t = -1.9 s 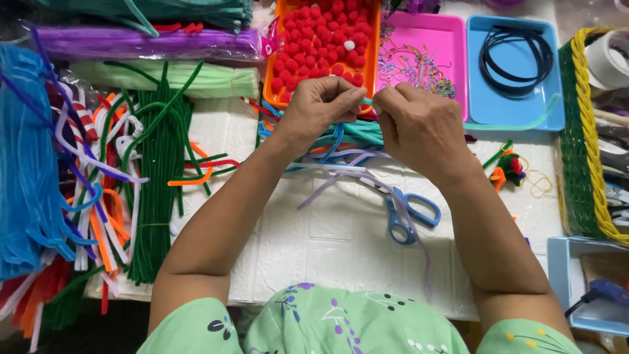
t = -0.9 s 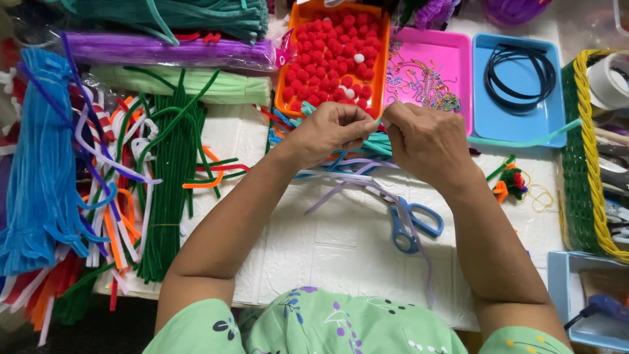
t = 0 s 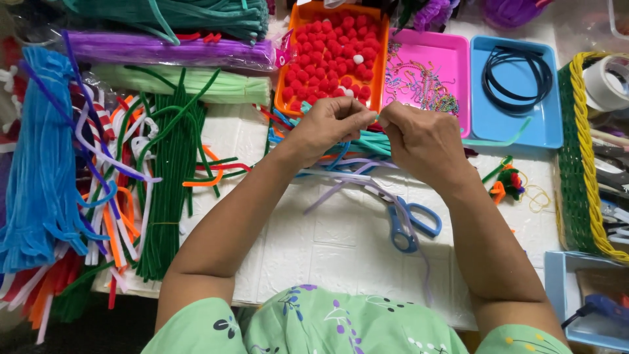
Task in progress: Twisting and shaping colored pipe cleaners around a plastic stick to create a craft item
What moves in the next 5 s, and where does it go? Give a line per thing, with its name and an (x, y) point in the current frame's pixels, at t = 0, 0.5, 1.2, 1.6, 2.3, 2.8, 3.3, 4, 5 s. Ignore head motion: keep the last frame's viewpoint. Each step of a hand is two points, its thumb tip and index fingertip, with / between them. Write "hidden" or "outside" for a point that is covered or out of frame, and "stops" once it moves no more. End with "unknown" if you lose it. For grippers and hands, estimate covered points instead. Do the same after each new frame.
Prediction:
teal pipe cleaner: (466, 142) (372, 113) (374, 120) (374, 115) (379, 109) (379, 108) (381, 108) (410, 89) (404, 103)
blue pipe cleaner flower: (344, 148) (347, 137) (345, 145) (343, 151) hidden hidden hidden (372, 100) (384, 113)
left hand: (373, 113)/(371, 116) (368, 96)/(367, 100) (367, 112)/(367, 114) (372, 105)/(375, 108) (376, 108)/(379, 99) (373, 107)/(380, 100) (381, 109)/(384, 93) (366, 107)/(374, 103) (379, 123)/(382, 100)
right hand: (391, 119)/(392, 128) (384, 120)/(381, 128) (389, 121)/(386, 129) (381, 120)/(381, 131) (390, 117)/(386, 125) (382, 117)/(379, 126) (384, 118)/(389, 120) (410, 100)/(392, 105) (400, 115)/(398, 126)

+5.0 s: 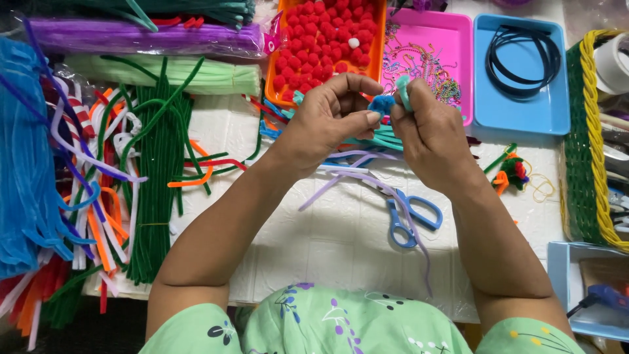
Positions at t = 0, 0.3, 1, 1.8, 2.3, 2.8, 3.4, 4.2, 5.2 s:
teal pipe cleaner: (404, 92) (399, 88) (380, 94) (490, 131) (485, 136) (418, 115) (397, 118) (408, 112) (399, 116)
blue pipe cleaner flower: (382, 104) (371, 88) (381, 92) (382, 106) (380, 108) (380, 105) (382, 104) (396, 106) (396, 118)
left hand: (378, 115)/(380, 90) (365, 95)/(368, 75) (376, 104)/(383, 88) (377, 103)/(385, 101) (376, 106)/(384, 101) (375, 100)/(383, 92) (382, 97)/(384, 92) (392, 107)/(390, 105) (391, 113)/(393, 107)
right hand: (400, 106)/(398, 117) (409, 98)/(394, 110) (392, 99)/(394, 120) (400, 116)/(404, 130) (398, 117)/(396, 129) (401, 109)/(391, 105) (384, 117)/(389, 109) (397, 123)/(406, 107) (406, 111)/(399, 117)

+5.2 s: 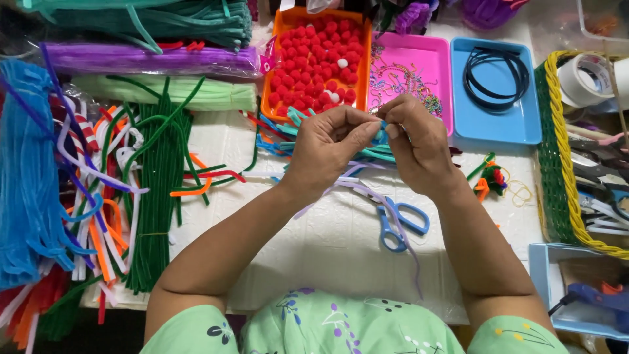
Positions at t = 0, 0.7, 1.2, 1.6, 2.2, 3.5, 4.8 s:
teal pipe cleaner: (384, 128) (380, 120) (382, 136) (392, 112) (396, 138) (387, 141) (411, 132)
blue pipe cleaner flower: (381, 130) (379, 119) (374, 137) (393, 112) (398, 138) (381, 145) (396, 152)
left hand: (377, 125)/(379, 120) (373, 121)/(378, 105) (372, 133)/(379, 126) (372, 116)/(387, 103) (384, 129)/(402, 115) (382, 134)/(388, 128) (394, 155)/(402, 140)
right hand: (390, 123)/(384, 128) (381, 125)/(376, 137) (387, 134)/(374, 145) (406, 115)/(403, 131) (403, 134)/(385, 130) (391, 138)/(377, 146) (409, 149)/(412, 155)

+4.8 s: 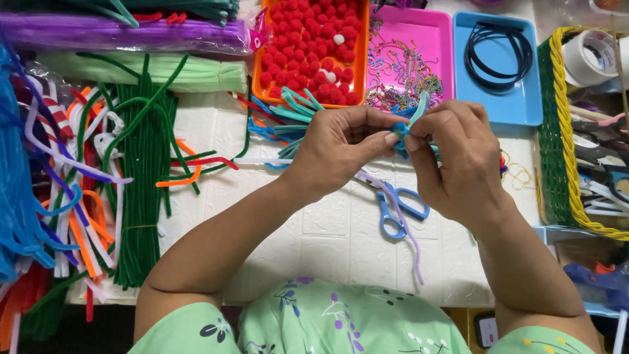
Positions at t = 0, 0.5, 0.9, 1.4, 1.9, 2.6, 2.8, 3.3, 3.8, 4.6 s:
teal pipe cleaner: (417, 114) (428, 109) (412, 119) (417, 116) (416, 125) (400, 104) (417, 98) (441, 122) (424, 120) (397, 117)
blue pipe cleaner flower: (400, 136) (401, 146) (389, 121) (390, 135) (398, 129) (360, 96) (365, 94) (398, 116) (401, 124) (392, 120)
left hand: (398, 139)/(405, 123) (398, 148)/(405, 136) (387, 127)/(403, 106) (393, 140)/(405, 132) (390, 133)/(411, 111) (359, 106)/(365, 85) (361, 108)/(375, 83) (386, 140)/(401, 102) (386, 132)/(407, 106) (384, 131)/(388, 107)
right hand: (414, 132)/(418, 139) (411, 133)/(414, 143) (405, 127)/(402, 109) (400, 137)/(407, 150) (419, 132)/(421, 135) (417, 119)/(423, 124) (447, 105)/(441, 102) (462, 131)/(464, 134) (427, 124)/(428, 121) (405, 129)/(405, 121)

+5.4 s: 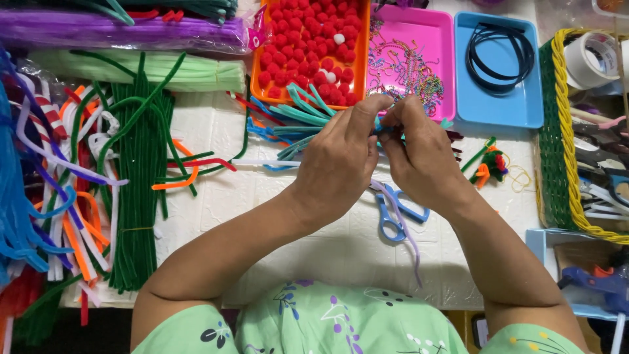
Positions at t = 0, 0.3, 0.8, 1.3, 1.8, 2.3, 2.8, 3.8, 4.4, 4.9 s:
teal pipe cleaner: (381, 122) (389, 123) (392, 120) (387, 112) (381, 104) (376, 96) (390, 91) (385, 130) (383, 144) (385, 150)
blue pipe cleaner flower: (379, 124) (391, 125) (397, 119) (407, 114) (405, 114) (373, 97) (349, 78) (354, 100) (336, 109) (332, 109)
left hand: (367, 140)/(388, 101) (379, 129)/(399, 101) (383, 124)/(402, 97) (390, 131)/(405, 99) (388, 133)/(400, 97) (372, 102)/(379, 89) (359, 90)/(355, 79) (368, 110)/(366, 107) (347, 116)/(344, 117) (343, 114)/(343, 110)
right hand: (389, 134)/(391, 124) (396, 132)/(408, 127) (401, 123)/(408, 114) (408, 118)/(419, 107) (405, 121)/(415, 109) (388, 106)/(391, 84) (399, 94)/(401, 101) (390, 142)/(392, 139) (404, 150)/(392, 133) (391, 207)/(392, 202)

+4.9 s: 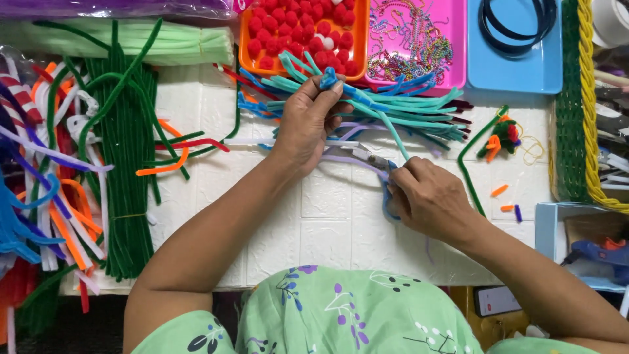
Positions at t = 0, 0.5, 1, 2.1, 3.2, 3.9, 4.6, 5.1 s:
teal pipe cleaner: (388, 124) (393, 125) (406, 129) (388, 110) (374, 118) (387, 110) (400, 119) (404, 120)
blue pipe cleaner flower: (329, 80) (329, 80) (323, 79) (327, 78) (321, 77) (320, 75) (341, 88) (344, 94)
blue-handled scissors: (389, 171) (387, 168) (400, 171) (440, 140) (415, 171) (433, 170) (392, 147) (386, 141)
lavender pipe cleaner: (407, 200) (365, 243) stops
left hand: (342, 86)/(342, 81) (340, 90)/(343, 83) (335, 86)/(337, 75) (341, 84)/(341, 75) (335, 82)/(335, 73) (335, 81)/(334, 71) (357, 95)/(359, 84) (363, 99)/(364, 89)
right hand: (394, 185)/(396, 180) (391, 183)/(384, 172) (396, 186)/(403, 168) (478, 181)/(410, 132) (438, 200)/(407, 170) (446, 210)/(447, 194) (401, 184)/(386, 174) (393, 176)/(382, 168)

